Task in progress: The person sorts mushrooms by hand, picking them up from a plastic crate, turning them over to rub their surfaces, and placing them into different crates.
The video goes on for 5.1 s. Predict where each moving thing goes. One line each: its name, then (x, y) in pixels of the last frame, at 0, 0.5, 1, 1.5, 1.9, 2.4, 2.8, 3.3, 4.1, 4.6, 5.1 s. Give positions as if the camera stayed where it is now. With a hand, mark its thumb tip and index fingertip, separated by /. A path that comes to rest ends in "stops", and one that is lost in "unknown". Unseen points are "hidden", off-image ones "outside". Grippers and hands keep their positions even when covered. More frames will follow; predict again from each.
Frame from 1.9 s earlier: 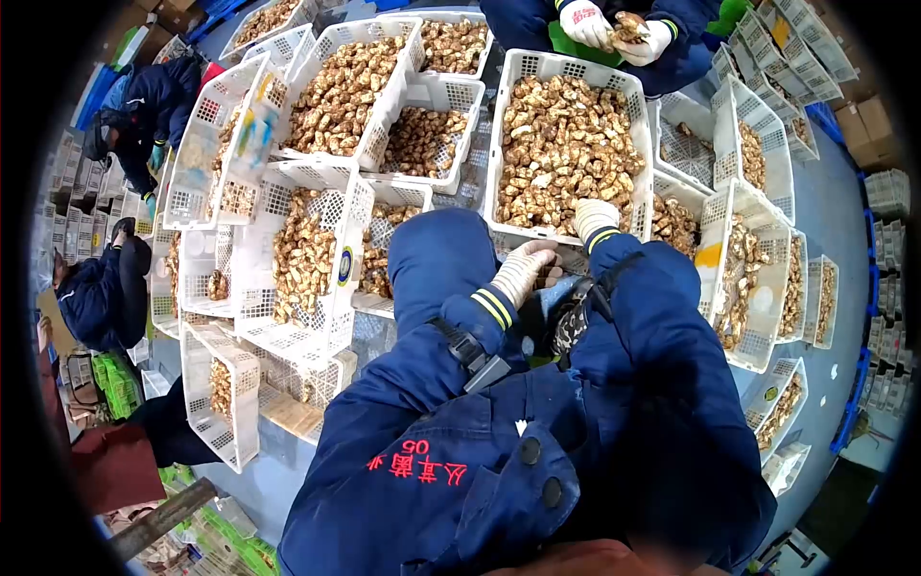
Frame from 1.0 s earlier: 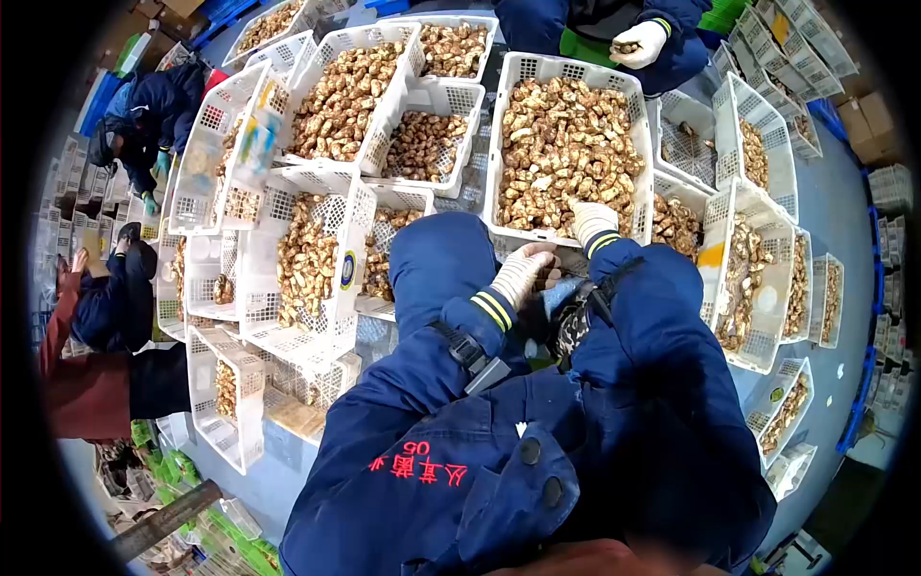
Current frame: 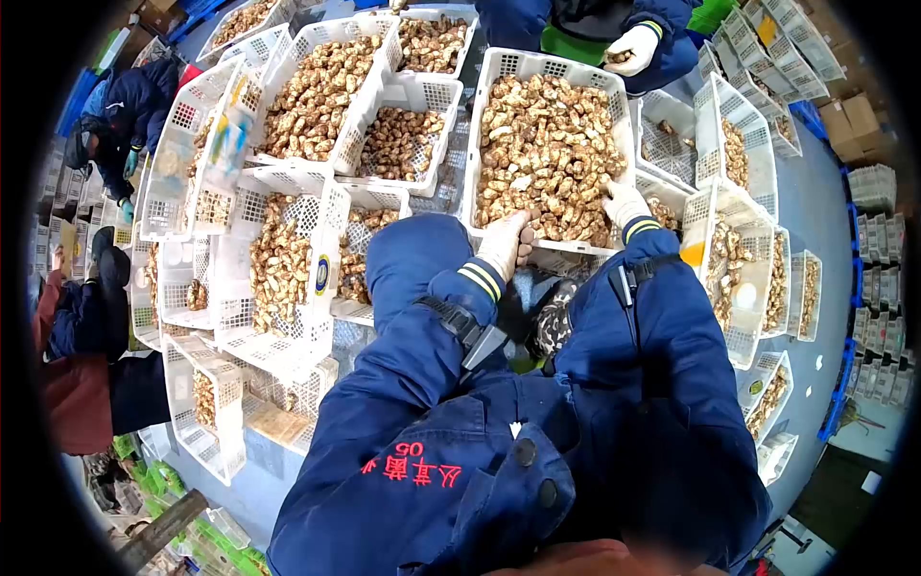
left hand: (527, 213)/(538, 213) (531, 223)/(535, 214) (529, 227)/(533, 218) (530, 229)/(533, 220) (531, 227)/(534, 217) (543, 217)/(546, 210) (524, 208)/(529, 211) (513, 205)/(521, 209) (511, 201)/(515, 196) (496, 200)/(499, 195) (497, 202)/(498, 197)
right hand: (604, 198)/(601, 183) (595, 193)/(597, 187) (596, 186)/(590, 166) (578, 200)/(585, 185) (578, 193)/(572, 194) (573, 184)/(566, 187) (579, 208)/(576, 192) (576, 178)/(567, 187) (569, 198)/(565, 187) (542, 216)/(545, 187) (556, 199)/(564, 190)

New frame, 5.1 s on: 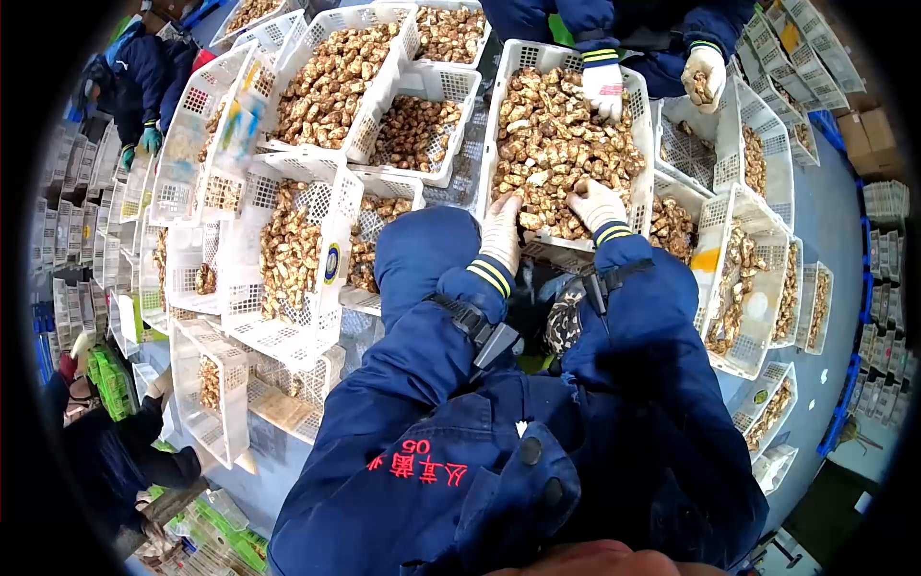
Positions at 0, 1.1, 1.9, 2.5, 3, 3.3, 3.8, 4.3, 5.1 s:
right hand: (572, 196)/(581, 188) (596, 182)/(588, 166) (625, 177)/(621, 181) (607, 185)/(604, 185) (585, 181)/(593, 173) (607, 164)/(602, 157) (590, 178)/(586, 169) (608, 177)/(600, 169) (594, 217)/(590, 208)

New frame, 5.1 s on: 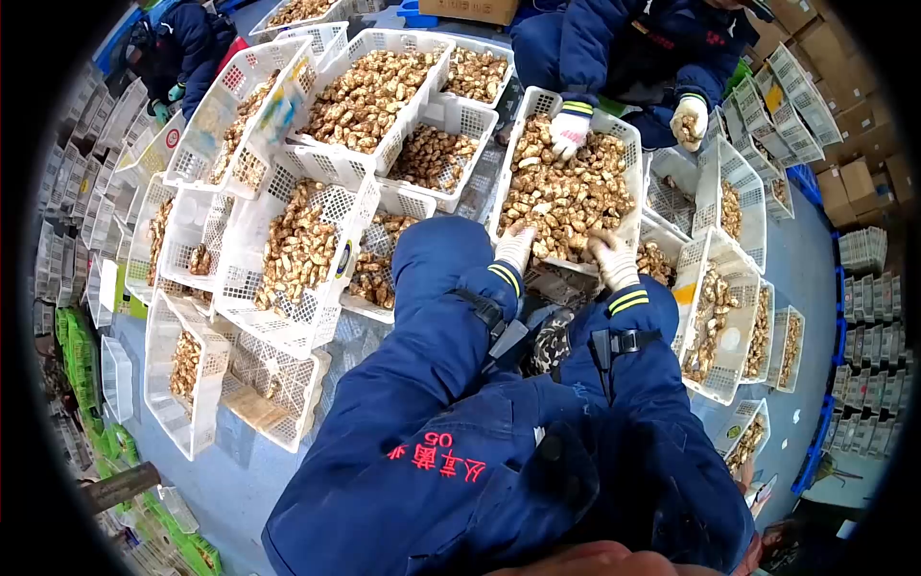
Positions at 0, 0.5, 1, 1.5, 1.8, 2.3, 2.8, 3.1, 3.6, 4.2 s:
brown mushroom: (596, 240) (578, 249) (608, 274) (593, 283) (594, 282) (632, 287) (668, 292) (688, 295) (699, 349) hidden
left hand: (532, 228)/(526, 221) (531, 227)/(527, 221) (534, 227)/(529, 223) (551, 239)/(554, 237) (542, 239)/(538, 229) (550, 245)/(541, 237) (545, 248)/(546, 238) (544, 249)/(540, 234) (546, 249)/(546, 246) (556, 250)/(556, 259)
right hand: (592, 240)/(589, 233) (583, 266)/(585, 246) (608, 241)/(601, 234) (592, 251)/(586, 236) (593, 250)/(591, 234) (609, 215)/(609, 206) (606, 215)/(604, 204) (708, 260)/(700, 254) (700, 352)/(699, 348) (572, 277)/(579, 245)

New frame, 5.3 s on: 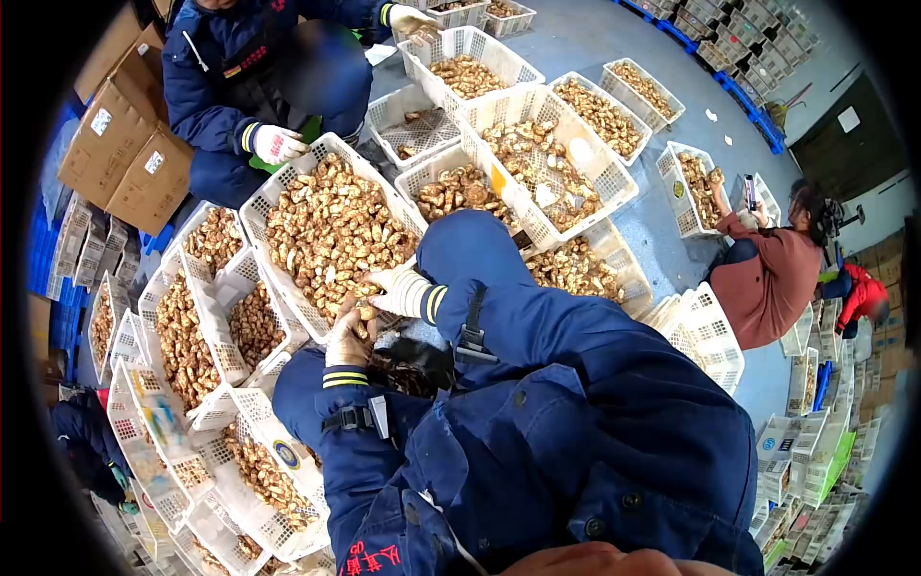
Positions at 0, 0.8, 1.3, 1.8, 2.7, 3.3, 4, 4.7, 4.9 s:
handful of brown mushrooms: (363, 317) (356, 317) (357, 311) (358, 312) (360, 314) (376, 317) (335, 322) (350, 320) (352, 322)
left hand: (351, 312)/(352, 297) (345, 309)/(349, 304) (344, 309)/(344, 298) (361, 315)/(352, 305) (347, 311)/(341, 290) (364, 313)/(351, 291) (319, 319)/(315, 311) (329, 320)/(330, 309) (334, 316)/(337, 304)
right hand: (373, 302)/(365, 278) (372, 303)/(367, 281) (370, 301)/(368, 278) (365, 284)/(368, 276) (361, 282)/(364, 269) (365, 302)/(366, 293) (411, 338)/(400, 327) (356, 281)/(353, 300) (363, 261)/(354, 281)

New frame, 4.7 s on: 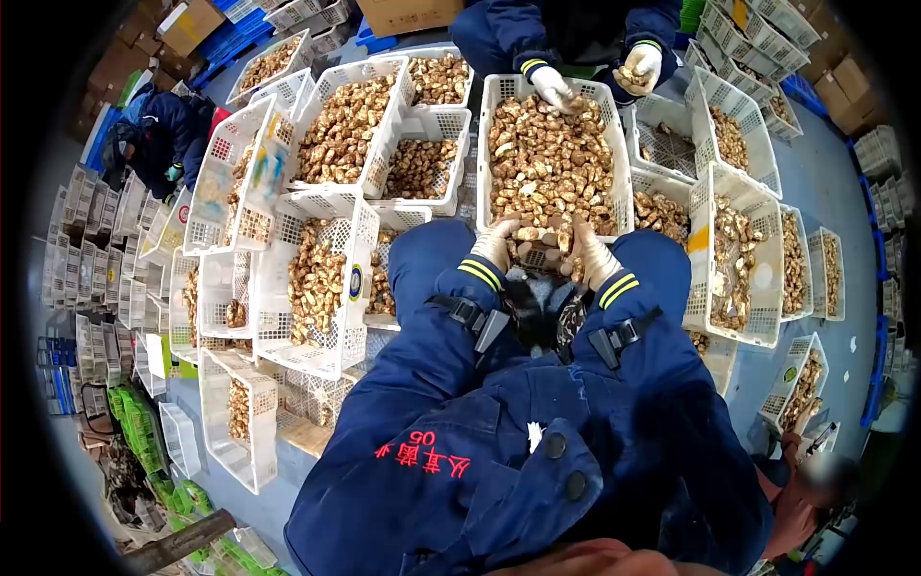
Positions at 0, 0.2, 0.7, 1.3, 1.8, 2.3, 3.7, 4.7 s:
handful of brown mushrooms: (530, 238) (530, 240) (542, 248) (543, 255) (555, 251) (573, 256) (558, 263) (555, 251)
small brown mushroom: hidden hidden hidden hidden hidden (550, 269) (546, 266) (435, 198)
left hand: (515, 222)/(520, 214) (522, 223)/(530, 217) (526, 210)/(547, 221) (543, 233)/(551, 225) (556, 253)/(554, 231) (557, 254)/(565, 243) (560, 244)/(558, 241) (421, 167)/(436, 170)
right hand: (577, 217)/(552, 227) (593, 208)/(563, 214) (562, 223)/(574, 208) (557, 237)/(552, 228) (553, 239)/(561, 218) (609, 207)/(578, 214) (563, 230)/(553, 223) (555, 225)/(543, 231)

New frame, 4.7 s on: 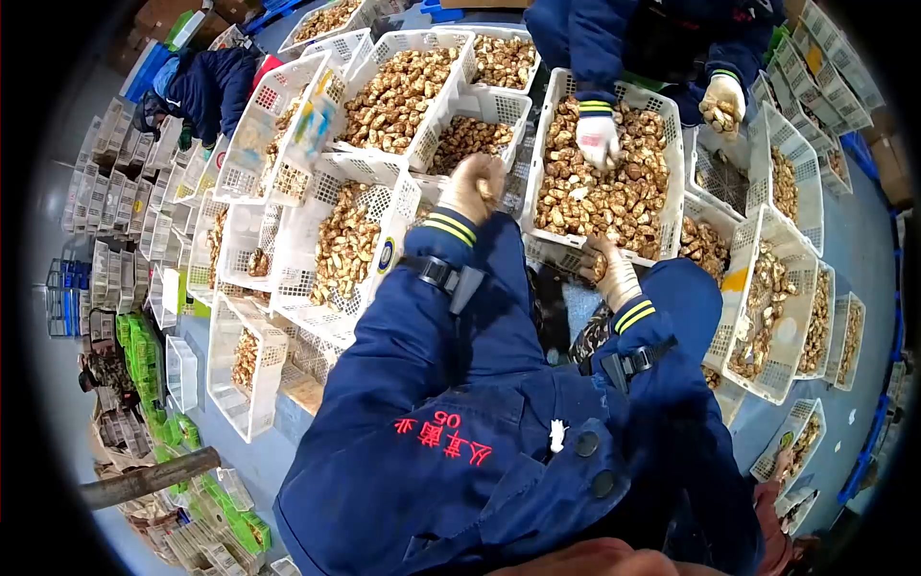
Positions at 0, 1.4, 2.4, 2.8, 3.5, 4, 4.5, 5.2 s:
handful of brown mushrooms: (596, 265) (612, 272) (631, 253) (647, 247) (668, 247) (678, 245) (683, 245) (685, 250)
left hand: (476, 154)/(490, 159) (613, 212)/(614, 204) (622, 231)/(629, 210) (640, 215)/(639, 207) (661, 222)/(660, 208) (666, 229)/(661, 210) (657, 191)/(653, 186) (62, 304)/(69, 282)
right hand: (601, 240)/(587, 242) (631, 241)/(624, 230) (647, 223)/(629, 222) (664, 230)/(650, 223) (687, 232)/(665, 228) (694, 231)/(672, 224) (702, 230)/(679, 223) (709, 230)/(688, 228)

